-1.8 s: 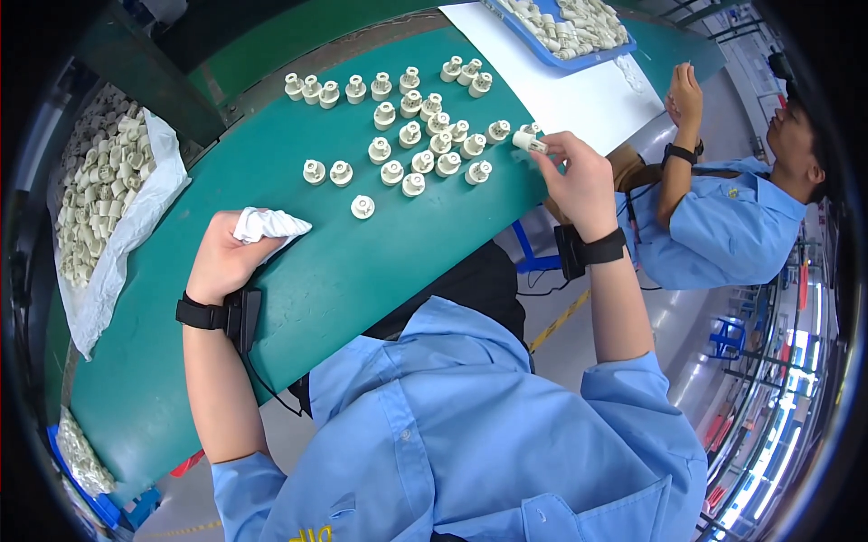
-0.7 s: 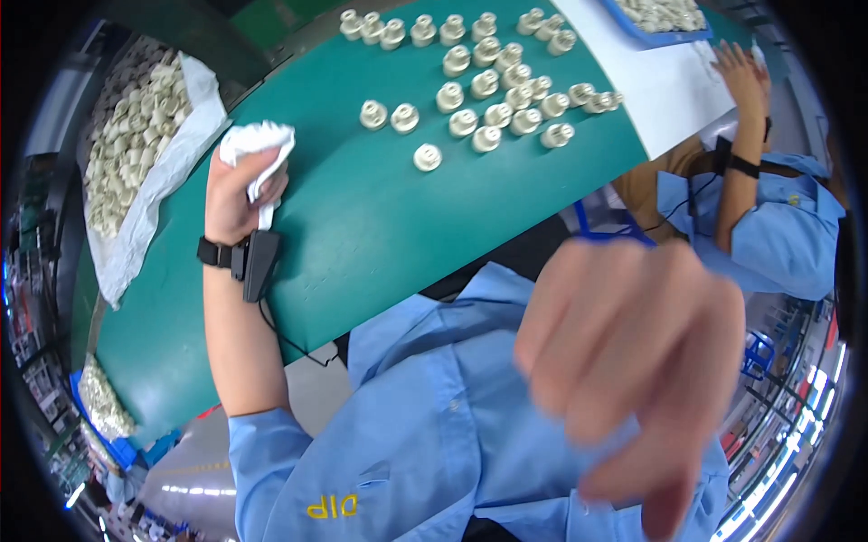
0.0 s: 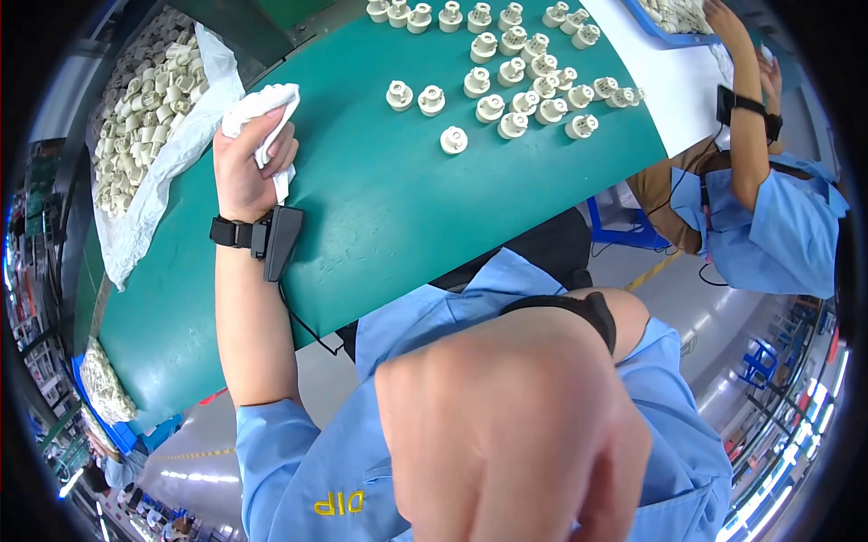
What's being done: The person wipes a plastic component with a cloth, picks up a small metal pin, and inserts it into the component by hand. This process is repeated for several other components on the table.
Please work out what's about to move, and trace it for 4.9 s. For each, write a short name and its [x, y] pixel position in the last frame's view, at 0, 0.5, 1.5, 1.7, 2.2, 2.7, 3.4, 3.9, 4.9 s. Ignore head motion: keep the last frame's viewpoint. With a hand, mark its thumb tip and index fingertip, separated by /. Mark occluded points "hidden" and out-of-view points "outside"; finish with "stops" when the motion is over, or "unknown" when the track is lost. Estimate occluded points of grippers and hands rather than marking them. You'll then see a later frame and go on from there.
white wiping cloth: [263, 110] [231, 133] [183, 153] [184, 153] [194, 142] [209, 130] [448, 217] [426, 205] [423, 219]
left hand: [270, 112]/[285, 94] [251, 131]/[252, 101] [188, 148]/[198, 104] [179, 151]/[174, 108] [189, 139]/[198, 109] [209, 132]/[222, 97] [479, 301]/[477, 230] [479, 315]/[461, 245] [476, 325]/[473, 257]
right hand: outside/[582, 533] [309, 284]/[339, 272] [286, 281]/[307, 263] [275, 283]/[298, 260] [284, 299]/[287, 257] [285, 267]/[289, 242] unknown

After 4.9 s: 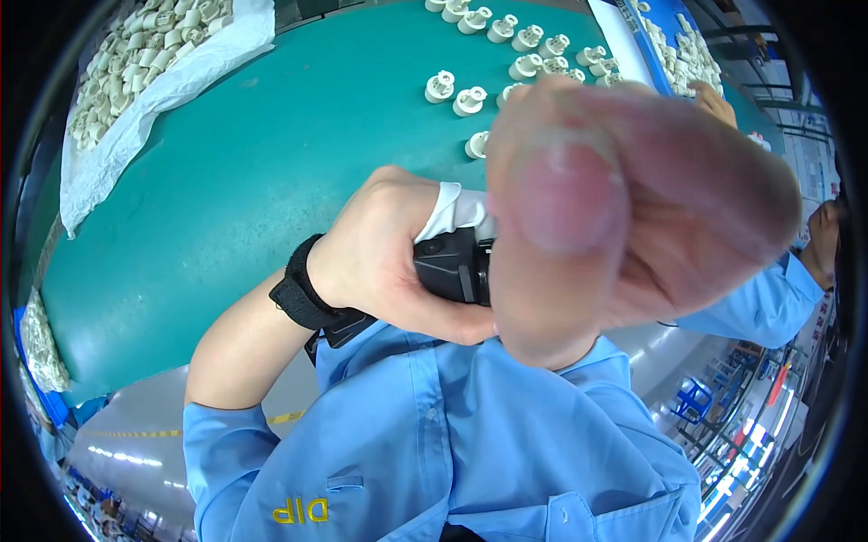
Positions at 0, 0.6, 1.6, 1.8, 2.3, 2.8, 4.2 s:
white wiping cloth: [457, 211] [327, 97] [318, 69] [314, 75] [319, 82] [354, 128] [390, 194]
cream plastic lamp socket: hidden [650, 148] [650, 148] [650, 148] [651, 148] [464, 232] [438, 207]
left hand: [495, 326]/[502, 258] [347, 94]/[352, 88] [333, 61]/[349, 65] [324, 70]/[338, 73] [338, 93]/[342, 85] [380, 155]/[372, 159] [350, 207]/[362, 199]
right hand: [710, 176]/[691, 99] [727, 175]/[724, 161] [664, 133]/[641, 142] [662, 134]/[640, 143] [664, 140]/[646, 142] [471, 216]/[456, 221] [428, 189]/[432, 211]

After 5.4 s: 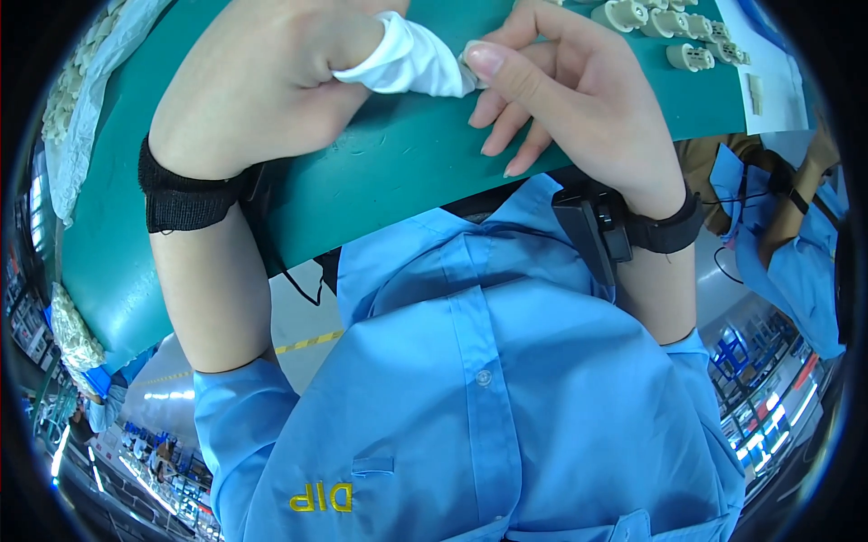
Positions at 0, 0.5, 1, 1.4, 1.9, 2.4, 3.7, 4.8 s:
white wiping cloth: [411, 62] [428, 102] [422, 100] [398, 91] [415, 108] [423, 120] [394, 99] [350, 34]
cream plastic lamp socket: [473, 70] [482, 112] [475, 112] [460, 100] [463, 112] [464, 116] [452, 115] [449, 115]
left hand: [359, 72]/[391, 64] [360, 109]/[377, 96] [362, 114]/[350, 103] [344, 106]/[346, 100] [351, 116]/[338, 109] [352, 122]/[344, 114] [333, 111]/[336, 102] [347, 48]/[383, 49]
right hand: [476, 52]/[460, 71] [465, 78]/[498, 101] [461, 80]/[506, 106] [460, 81]/[502, 104] [459, 85]/[497, 101] [455, 85]/[493, 101] [454, 98]/[462, 102] [453, 124]/[440, 97]

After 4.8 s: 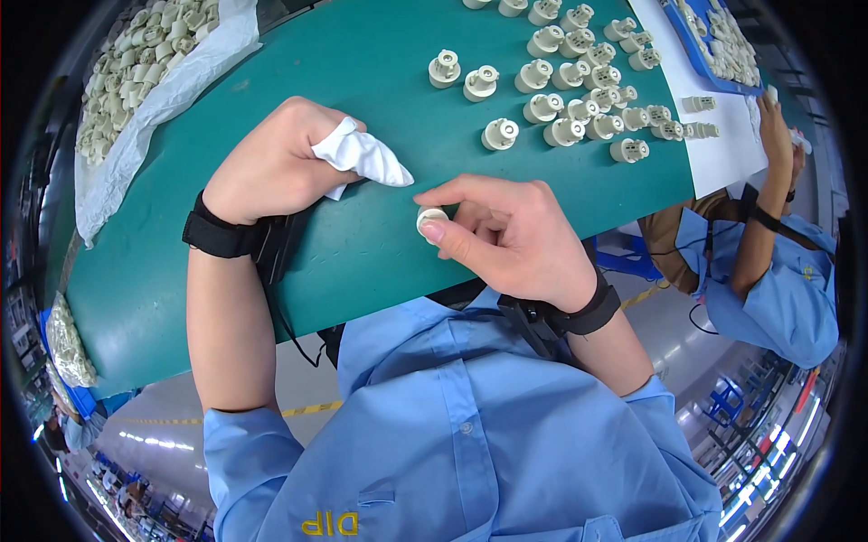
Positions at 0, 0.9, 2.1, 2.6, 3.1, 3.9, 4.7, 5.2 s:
white wiping cloth: [362, 153] [366, 161] [350, 153] [328, 124] stops
cream plastic lamp socket: [433, 222] [426, 215] [423, 225] [692, 88] [660, 89] stops
left hand: [359, 165]/[385, 168] [363, 186]/[374, 183] [338, 181]/[369, 175] [332, 149]/[345, 134] [336, 151]/[352, 138] [330, 152]/[346, 139] [336, 151]/[354, 145] [338, 149]/[357, 141]
right hand: [434, 232]/[426, 210] [415, 226]/[429, 205] [430, 237]/[430, 211] [683, 86]/[692, 70] [695, 96]/[708, 83] [718, 155]/[695, 160] [697, 142]/[677, 148] [694, 140]/[671, 148]

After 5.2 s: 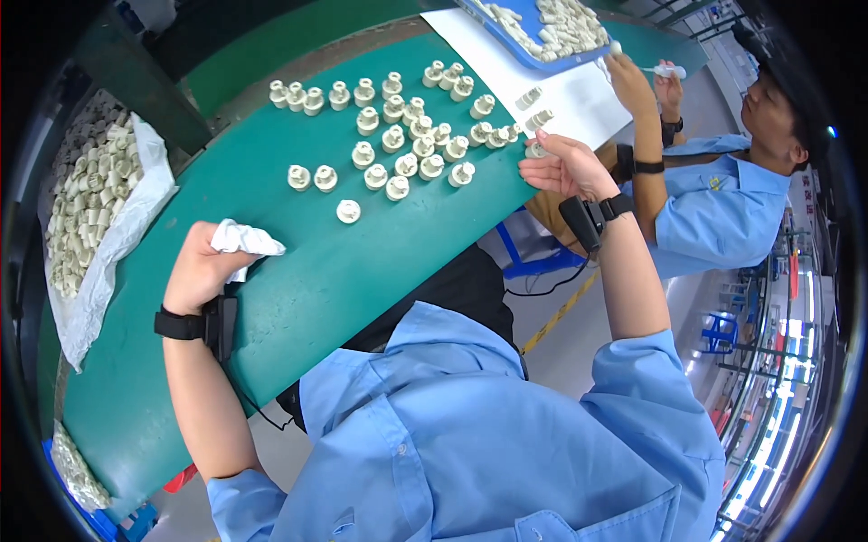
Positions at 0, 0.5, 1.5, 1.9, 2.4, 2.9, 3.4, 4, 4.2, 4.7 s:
white wiping cloth: [245, 240] [266, 233] [302, 275] [310, 277] [286, 271] [286, 281] [285, 280] [270, 274] [318, 290] [298, 281]
cream plastic lamp socket: [538, 148] [377, 283] [331, 268] [336, 268] [329, 270] stops
left hand: [254, 255]/[266, 245] [273, 249]/[285, 239] [284, 285]/[306, 281] [286, 288]/[301, 283] [262, 281]/[286, 273] [262, 293]/[296, 282] [263, 293]/[293, 285] [253, 288]/[289, 271] [272, 299]/[299, 295] [269, 293]/[286, 287]
right hand: [541, 131]/[530, 148] [368, 263]/[363, 278] [317, 263]/[323, 273] [316, 258]/[321, 270] [316, 256]/[319, 267] [322, 273]/[318, 268] [324, 280]/[320, 267] [327, 272]/[323, 270] [325, 275]/[324, 275] [324, 272]/[325, 278]

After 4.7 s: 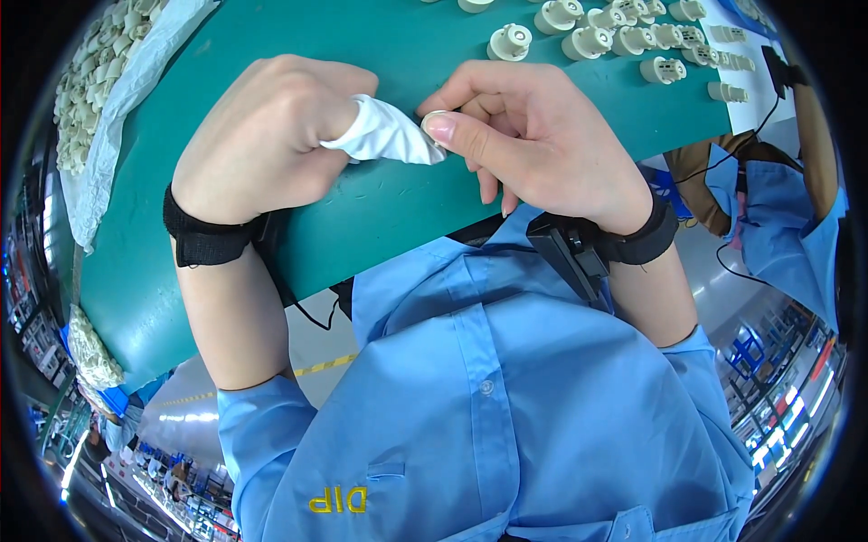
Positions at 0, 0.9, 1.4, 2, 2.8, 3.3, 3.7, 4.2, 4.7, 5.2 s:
white wiping cloth: [385, 133] [355, 128] [400, 150] [365, 135] [318, 95] [318, 95] [360, 140] [378, 147] [378, 128] [367, 121]
left hand: [333, 145]/[365, 139] [323, 143]/[351, 138] [345, 149]/[366, 143] [320, 142]/[344, 136] [355, 116]/[344, 125] [379, 142]/[337, 147] [384, 190]/[360, 166] [348, 163]/[357, 155] [343, 147]/[347, 137] [349, 126]/[360, 125]

